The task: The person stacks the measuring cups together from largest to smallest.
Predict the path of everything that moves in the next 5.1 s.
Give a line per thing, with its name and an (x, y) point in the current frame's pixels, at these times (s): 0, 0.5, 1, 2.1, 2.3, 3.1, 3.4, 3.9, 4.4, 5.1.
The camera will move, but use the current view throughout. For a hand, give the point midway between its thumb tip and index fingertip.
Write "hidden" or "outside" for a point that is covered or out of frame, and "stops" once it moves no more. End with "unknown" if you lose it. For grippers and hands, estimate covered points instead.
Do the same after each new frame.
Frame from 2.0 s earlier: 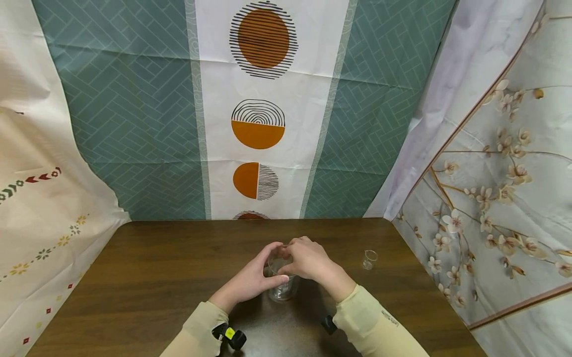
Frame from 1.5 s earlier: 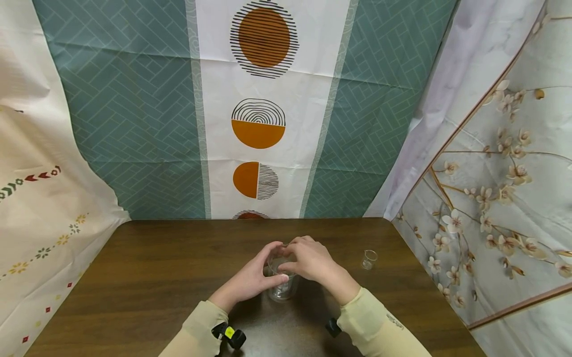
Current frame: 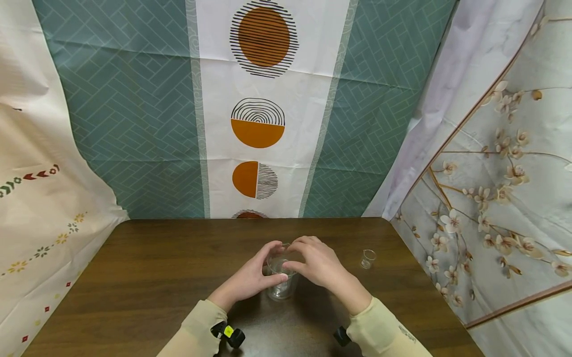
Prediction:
right hand: (283, 260) (285, 256) (288, 252) (300, 250) (302, 250) (310, 249) (314, 249) (322, 248) (330, 247) (340, 246)

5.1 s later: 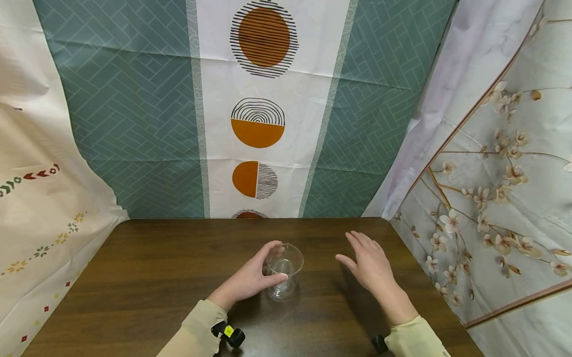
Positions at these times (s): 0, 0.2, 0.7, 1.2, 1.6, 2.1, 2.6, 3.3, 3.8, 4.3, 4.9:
right hand: (340, 246) (343, 246) (347, 246) (352, 246) (357, 248) unknown

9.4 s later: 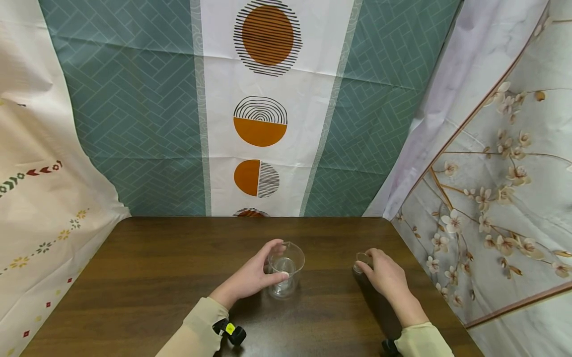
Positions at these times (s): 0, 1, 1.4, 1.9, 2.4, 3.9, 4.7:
small clear glass measuring cup: (362, 263) (356, 262) (353, 261) (350, 260) (347, 260) (338, 257) (331, 253)
right hand: (360, 261) (355, 260) (351, 259) (348, 258) (345, 257) (335, 255) (329, 252)

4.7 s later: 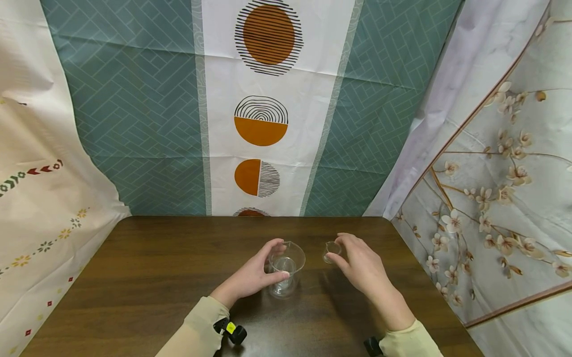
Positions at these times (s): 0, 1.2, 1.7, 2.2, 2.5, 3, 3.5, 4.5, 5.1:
small clear glass measuring cup: (332, 253) (322, 250) (317, 248) (310, 246) (306, 246) (299, 247) (292, 249) (287, 254) (287, 258)
right hand: (329, 251) (320, 248) (315, 246) (307, 244) (304, 246) (296, 246) (290, 248) (284, 255) (284, 257)

